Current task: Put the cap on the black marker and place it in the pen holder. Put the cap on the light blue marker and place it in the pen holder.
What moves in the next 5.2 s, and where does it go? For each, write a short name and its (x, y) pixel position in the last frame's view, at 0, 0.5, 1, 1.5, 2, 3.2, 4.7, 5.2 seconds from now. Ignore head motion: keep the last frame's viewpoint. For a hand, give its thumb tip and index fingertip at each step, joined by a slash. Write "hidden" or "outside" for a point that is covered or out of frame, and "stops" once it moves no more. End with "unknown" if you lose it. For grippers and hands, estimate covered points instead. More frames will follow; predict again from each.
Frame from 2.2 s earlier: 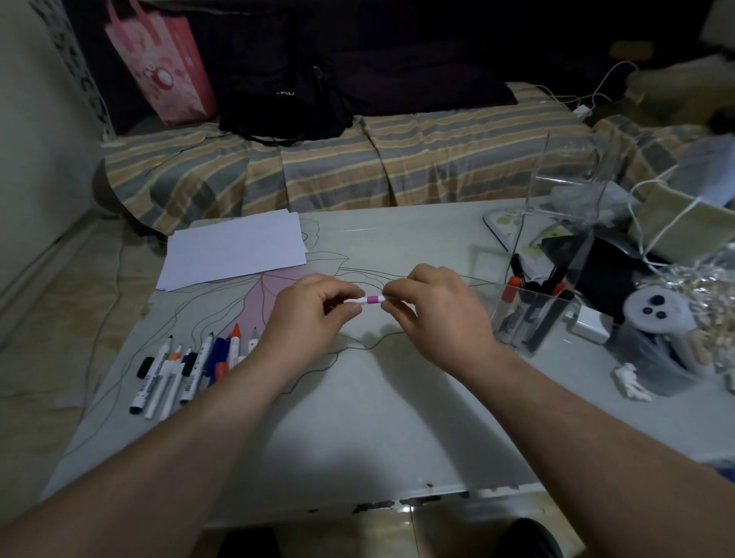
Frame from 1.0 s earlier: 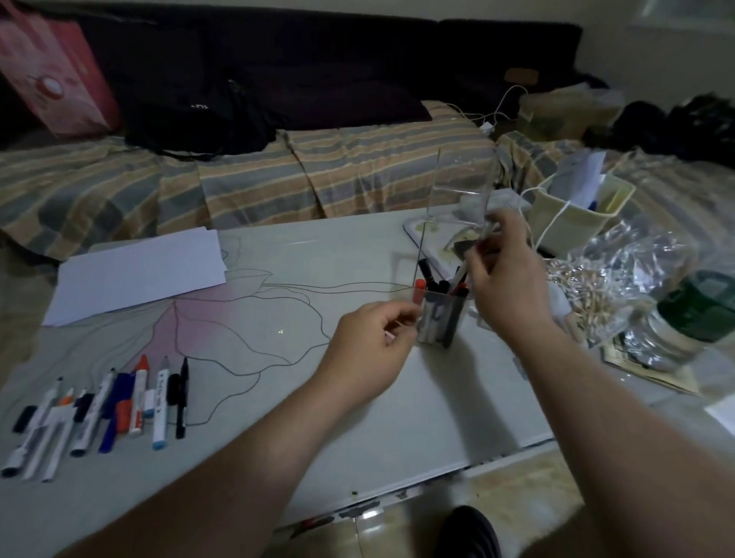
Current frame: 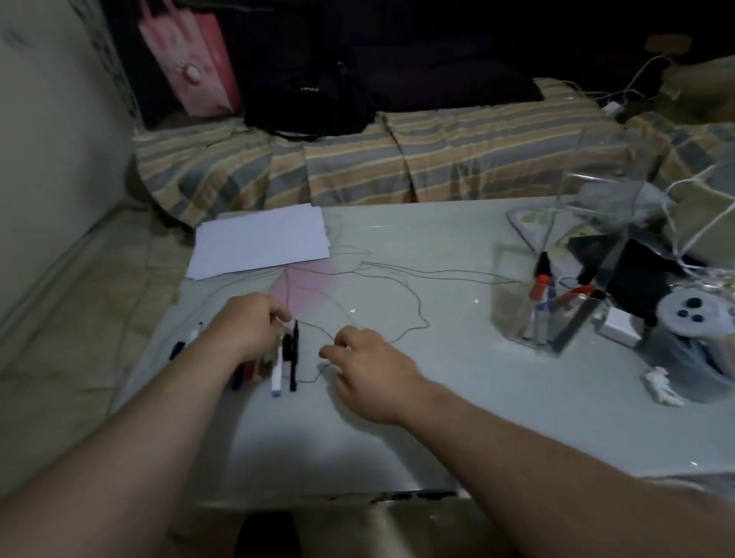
slim black marker: (294, 357) (317, 350) (412, 332) (429, 327) (425, 327) (586, 254) hidden hidden
slim black marker cap: (287, 346) (289, 344) (332, 350) (376, 332) (384, 327) (608, 222) hidden hidden
light blue marker with white barrel: (277, 370) (277, 370) (277, 370) (277, 370) (277, 370) (277, 370) (316, 340) (407, 313)
white and light blue cap: (269, 354) (269, 354) (269, 354) (269, 354) (269, 354) (269, 354) (291, 359) (352, 333)
left hand: (278, 327)/(290, 318) (295, 351)/(289, 346) (335, 360)/(340, 344) (369, 345)/(383, 333) (386, 337)/(397, 322) (516, 335)/(524, 320) (292, 355)/(296, 345) (350, 340)/(357, 334)
right hand: (336, 371)/(326, 349) (328, 366)/(332, 359) (427, 353)/(415, 336) (424, 322)/(426, 332) (416, 325)/(419, 323) (583, 250)/(603, 207) (333, 357)/(330, 339) (409, 320)/(410, 320)

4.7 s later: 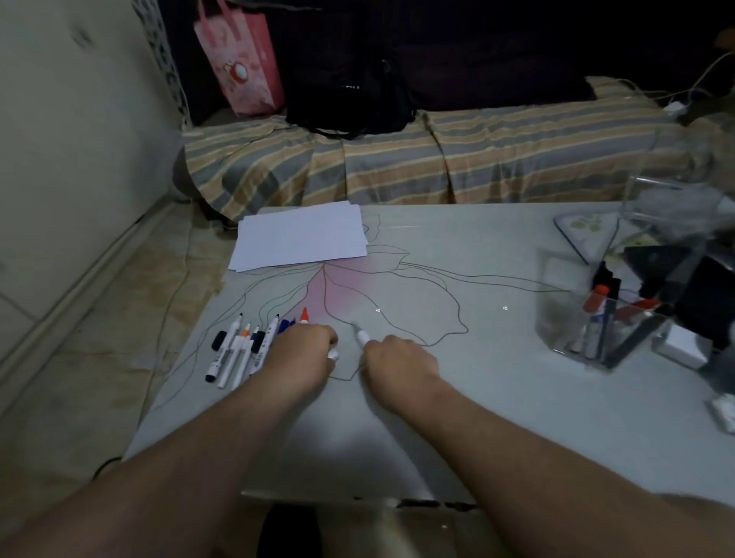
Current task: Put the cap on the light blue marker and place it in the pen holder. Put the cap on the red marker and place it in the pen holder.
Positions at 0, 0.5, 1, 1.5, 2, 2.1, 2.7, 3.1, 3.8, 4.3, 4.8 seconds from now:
light blue marker with white barrel: (364, 339) (459, 318) (454, 333) (461, 317) (593, 283) (620, 281) (661, 286) (639, 303) (609, 326) stops
white and light blue cap: (333, 356) (397, 334) (411, 329) (434, 315) (614, 255) (636, 247) (690, 248) (660, 267) (616, 296) stops
red marker with white barrel: (304, 319) (304, 319) (304, 319) (304, 319) (304, 319) (304, 319) (304, 319) (304, 319) (304, 319) (334, 338) (441, 311)
red marker cap: (292, 356) (292, 356) (292, 356) (292, 356) (292, 356) (292, 356) (292, 356) (292, 356) (292, 356) (303, 356) (364, 328)
left hand: (332, 352)/(336, 342) (393, 341)/(401, 335) (418, 338)/(424, 326) (442, 317)/(446, 311) (582, 292)/(592, 261) (594, 313)/(611, 264) (576, 372)/(592, 359) (571, 370)/(585, 358) (301, 337)/(306, 329) (308, 359)/(306, 346) (366, 342)/(369, 329)
right hand: (374, 356)/(371, 338) (457, 325)/(457, 325) (449, 333)/(468, 338) (456, 317)/(462, 319) (579, 283)/(571, 275) (603, 282)/(612, 254) (679, 255)/(701, 238) (640, 293)/(644, 303) (340, 368)/(342, 353) (342, 355)/(339, 345) (446, 322)/(433, 309)

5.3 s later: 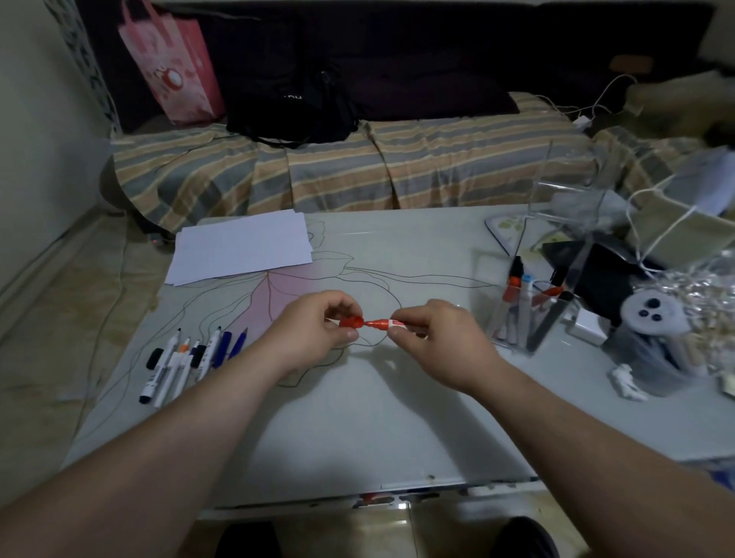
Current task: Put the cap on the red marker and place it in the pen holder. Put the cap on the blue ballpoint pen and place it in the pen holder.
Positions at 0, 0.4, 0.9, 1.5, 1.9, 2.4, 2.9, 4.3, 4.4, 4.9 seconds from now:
red marker with white barrel: (397, 326) (395, 324) (407, 311) (456, 292) (567, 260) hidden hidden hidden hidden hidden
red marker cap: (350, 322) (376, 322) (400, 308) (436, 282) (589, 230) (565, 261) (545, 287) stops
blue ballpoint pen: (238, 346) (238, 346) (238, 346) (238, 346) (238, 346) (238, 346) (238, 346) (334, 396) (331, 399) (390, 319)
blue pen cap: (220, 349) (220, 349) (220, 349) (220, 349) (220, 349) (220, 349) (220, 349) (344, 371) (344, 373) (328, 314)
left hand: (355, 336)/(361, 320) (373, 310)/(375, 330) (395, 291)/(384, 316) (455, 277)/(451, 267) (487, 310)/(487, 287) (486, 332)/(491, 316) (331, 328)/(349, 323) (342, 386)/(341, 365) (346, 394)/(342, 366) (329, 317)/(343, 315)
right hand: (392, 325)/(389, 322) (386, 323)/(390, 320) (395, 309)/(399, 307) (454, 290)/(434, 285) (579, 243)/(581, 231) (548, 287)/(542, 284) (409, 336)/(389, 308) (336, 383)/(346, 370) (333, 383)/(352, 385) (396, 331)/(389, 315)

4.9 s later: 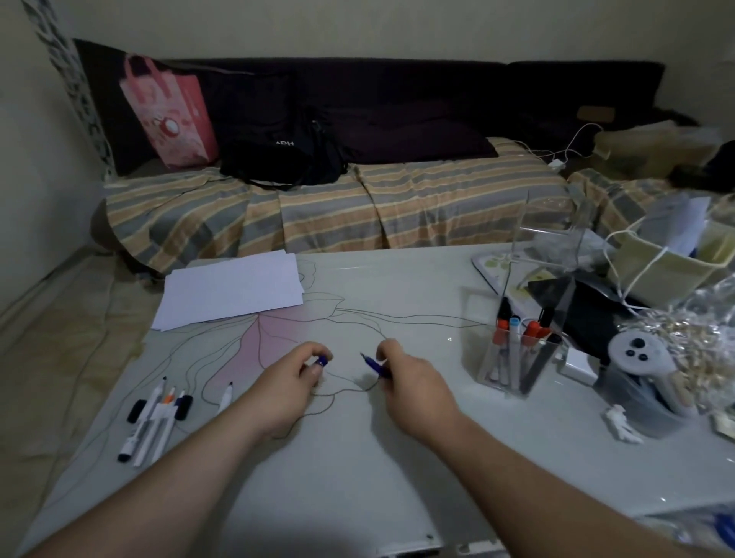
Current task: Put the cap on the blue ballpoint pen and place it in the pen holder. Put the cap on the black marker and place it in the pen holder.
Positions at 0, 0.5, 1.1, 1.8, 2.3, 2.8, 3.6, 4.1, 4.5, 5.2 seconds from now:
blue ballpoint pen: (380, 368) (383, 360) (368, 363) (413, 370) (573, 297) (550, 322) (524, 352) stops
blue pen cap: (318, 362) (330, 357) (335, 363) (387, 357) (592, 268) (562, 295) (524, 329) stops
black marker with white barrel: (225, 398) (225, 398) (225, 398) (225, 398) (225, 398) (225, 398) (225, 398) (225, 398) (250, 403) (330, 382)
thick black marker cap: (183, 407) (183, 407) (183, 407) (183, 407) (183, 407) (183, 407) (183, 407) (183, 407) (194, 400) (289, 370)
left hand: (319, 364)/(333, 362) (337, 360)/(342, 357) (350, 360)/(345, 364) (410, 359)/(394, 336) (489, 391)/(490, 353) (489, 396)/(500, 378) (201, 385)/(236, 368) (157, 410)/(177, 394) (194, 406)/(199, 397) (295, 383)/(300, 364)
right hand: (387, 377)/(380, 361) (381, 359)/(374, 353) (357, 365)/(357, 363) (393, 376)/(399, 371) (574, 291)/(595, 249) (549, 333)/(530, 318) (343, 397)/(324, 385) (189, 486)/(190, 439) (294, 422)/(275, 403) (336, 366)/(346, 377)

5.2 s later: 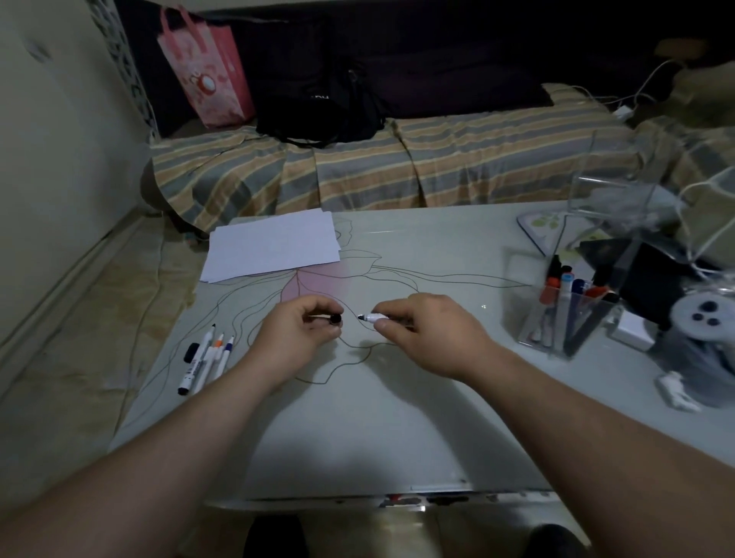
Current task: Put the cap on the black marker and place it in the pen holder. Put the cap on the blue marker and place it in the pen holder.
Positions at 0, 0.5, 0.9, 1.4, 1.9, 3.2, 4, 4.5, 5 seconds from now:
black marker with white barrel: (379, 319) (388, 316) (391, 314) (413, 315) (596, 248) hidden hidden hidden hidden
thick black marker cap: (331, 319) (361, 309) (376, 312) (399, 313) (619, 207) hidden hidden hidden hidden
white marker with blue band: (222, 362) (222, 362) (222, 362) (222, 362) (222, 362) hidden (245, 381) (273, 382) (314, 359)
white cap of blue marker: hidden hidden hidden hidden hidden hidden hidden (265, 360) (282, 346)
left hand: (335, 332)/(341, 314) (375, 312)/(369, 315) (368, 309)/(371, 323) (393, 309)/(388, 325) (498, 314)/(505, 303) (274, 352)/(285, 328) (243, 349)/(255, 340) (265, 360)/(272, 352) (282, 355)/(290, 341)
right hand: (377, 316)/(386, 328) (382, 316)/(386, 313) (383, 319)/(391, 313) (403, 316)/(398, 317) (602, 226)/(613, 198) (408, 330)/(387, 323) (357, 337)/(338, 334) (296, 418)/(293, 375) (315, 377)/(322, 367)

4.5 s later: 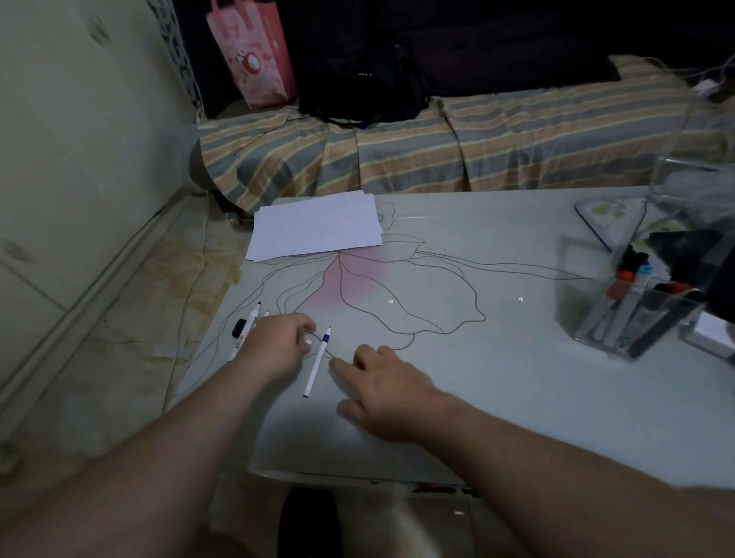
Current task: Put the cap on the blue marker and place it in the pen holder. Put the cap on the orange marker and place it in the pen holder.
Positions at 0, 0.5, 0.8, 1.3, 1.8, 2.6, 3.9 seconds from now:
white marker with blue band: (317, 362) (356, 342) (424, 325) (420, 299) (432, 300) (598, 264) hidden
white cap of blue marker: (308, 339) (326, 327) (348, 307) (396, 297) (416, 299) (598, 229) hidden
left hand: (308, 340)/(315, 333) (325, 336)/(334, 323) (350, 317)/(355, 304) (386, 296)/(400, 294) (412, 295)/(420, 295) (550, 292)/(547, 261) (382, 311)/(396, 305)
right hand: (339, 399)/(336, 357) (358, 360)/(364, 351) (432, 333)/(432, 328) (420, 296)/(414, 293) (431, 298)/(426, 293) (594, 252)/(593, 247) (469, 318)/(446, 296)

